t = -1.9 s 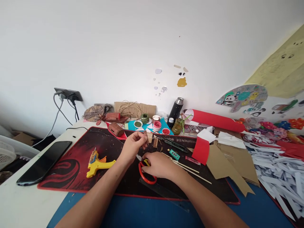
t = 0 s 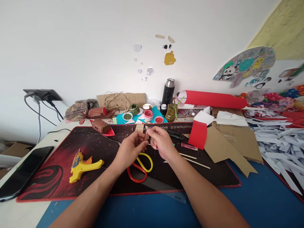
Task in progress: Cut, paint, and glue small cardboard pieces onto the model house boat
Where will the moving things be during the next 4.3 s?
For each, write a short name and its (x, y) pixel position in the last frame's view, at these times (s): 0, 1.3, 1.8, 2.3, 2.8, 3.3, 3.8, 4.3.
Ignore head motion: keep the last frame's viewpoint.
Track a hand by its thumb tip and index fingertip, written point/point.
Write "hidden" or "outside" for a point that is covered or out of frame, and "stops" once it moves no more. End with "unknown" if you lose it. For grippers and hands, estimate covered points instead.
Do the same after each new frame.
left hand: (150, 141)/(147, 140) (149, 140)/(147, 140) (143, 139)/(144, 136) (146, 136)/(146, 140) (147, 135)/(146, 139) (143, 133)/(145, 134) (148, 139)/(145, 135) (144, 135)/(142, 133)

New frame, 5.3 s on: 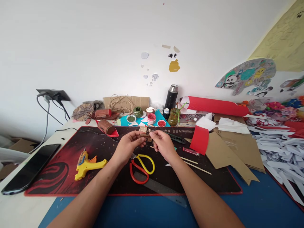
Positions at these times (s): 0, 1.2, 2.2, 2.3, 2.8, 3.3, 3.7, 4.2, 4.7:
small brown cardboard piece: (148, 136) (145, 139) (145, 140) (143, 139) (140, 135) (140, 135) (140, 135) (142, 137) (142, 137)
left hand: (148, 138)/(146, 134) (147, 140)/(146, 141) (147, 138)/(144, 142) (145, 137)/(143, 141) (141, 133)/(139, 139) (141, 132)/(139, 139) (141, 131)/(139, 139) (143, 133)/(142, 141) (143, 134)/(142, 142)
right hand: (149, 131)/(151, 138) (147, 137)/(148, 139) (144, 136)/(146, 139) (143, 137)/(146, 140) (156, 139)/(159, 144) (187, 114)/(186, 120) (179, 107)/(179, 110) (178, 102)/(179, 109) (183, 101)/(182, 110)

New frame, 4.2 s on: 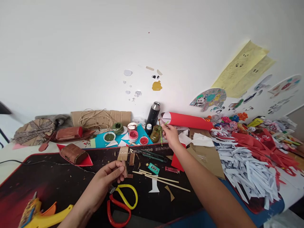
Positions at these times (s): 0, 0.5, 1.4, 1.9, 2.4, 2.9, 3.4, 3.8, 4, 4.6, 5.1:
small brown cardboard piece: (124, 168) (125, 168) (125, 169) (125, 169) (125, 170) (126, 170) (126, 170) (127, 170) (126, 169) (122, 167) (116, 163)
thin green paintbrush: (165, 125) (166, 125) (171, 125) (173, 124) (174, 124) (175, 125) (176, 126) (174, 124) (169, 125) (154, 123) (142, 133)
left hand: (127, 166)/(124, 172) (127, 167)/(124, 173) (127, 167)/(125, 172) (128, 167)/(125, 172) (127, 167)/(125, 173) (128, 167)/(125, 173) (128, 167)/(125, 173) (129, 167)/(126, 173) (128, 167)/(125, 174) (122, 164)/(121, 169) (116, 160)/(116, 166)
right hand: (161, 122)/(161, 127) (165, 121)/(164, 128) (173, 118)/(170, 122) (177, 116)/(172, 122) (177, 117)/(173, 122) (179, 120)/(174, 125) (180, 121)/(176, 125) (177, 118)/(172, 125) (172, 119)/(168, 126) (154, 115)/(151, 124) (144, 122)/(143, 132)

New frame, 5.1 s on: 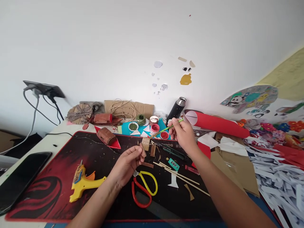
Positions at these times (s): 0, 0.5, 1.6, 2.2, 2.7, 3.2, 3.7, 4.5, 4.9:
thin green paintbrush: (169, 127) (170, 131) (165, 115) (162, 116) (158, 116) (161, 116) (164, 115) stops
right hand: (172, 117)/(169, 127) (175, 120)/(171, 130) (171, 106)/(167, 113) (165, 108)/(163, 116) (159, 111)/(157, 117) (163, 109)/(161, 116) (170, 109)/(167, 115) (169, 110)/(166, 116) (167, 109)/(165, 116)

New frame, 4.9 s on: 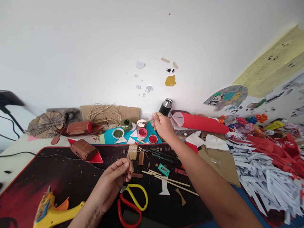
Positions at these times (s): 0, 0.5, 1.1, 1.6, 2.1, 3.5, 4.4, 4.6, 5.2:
small brown cardboard piece: (130, 164) (130, 164) (131, 164) (131, 165) (132, 165) (125, 160) (128, 161) stops
thin green paintbrush: (151, 120) (151, 120) (151, 120) (151, 121) (152, 121) (160, 147) (157, 155) stops
left hand: (131, 162)/(129, 169) (132, 162)/(130, 169) (133, 163)/(130, 169) (133, 164)/(130, 170) (134, 164)/(131, 170) (125, 158)/(125, 163) (130, 160)/(127, 162) stops
right hand: (153, 113)/(152, 120) (153, 112)/(153, 122) (154, 112)/(153, 121) (153, 114)/(152, 122) (154, 114)/(153, 123) (171, 135)/(165, 147) (170, 143)/(162, 154) stops

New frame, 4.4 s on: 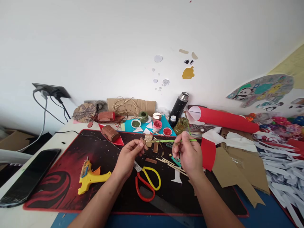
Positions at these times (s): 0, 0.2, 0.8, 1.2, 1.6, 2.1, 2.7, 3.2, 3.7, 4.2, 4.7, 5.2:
thin green paintbrush: (171, 141) (172, 139) (172, 141) (172, 141) (173, 142) (173, 144) (172, 142) (172, 145) (172, 146) (174, 144) (174, 144) (161, 150)
right hand: (184, 131)/(176, 142) (183, 130)/(176, 142) (184, 131)/(176, 143) (184, 131)/(177, 143) (184, 131)/(177, 144) (185, 132)/(179, 145) (185, 132)/(178, 144) (184, 133)/(178, 146) (185, 134)/(179, 147) (186, 134)/(179, 146) (186, 136)/(179, 147) (154, 148)/(154, 151)

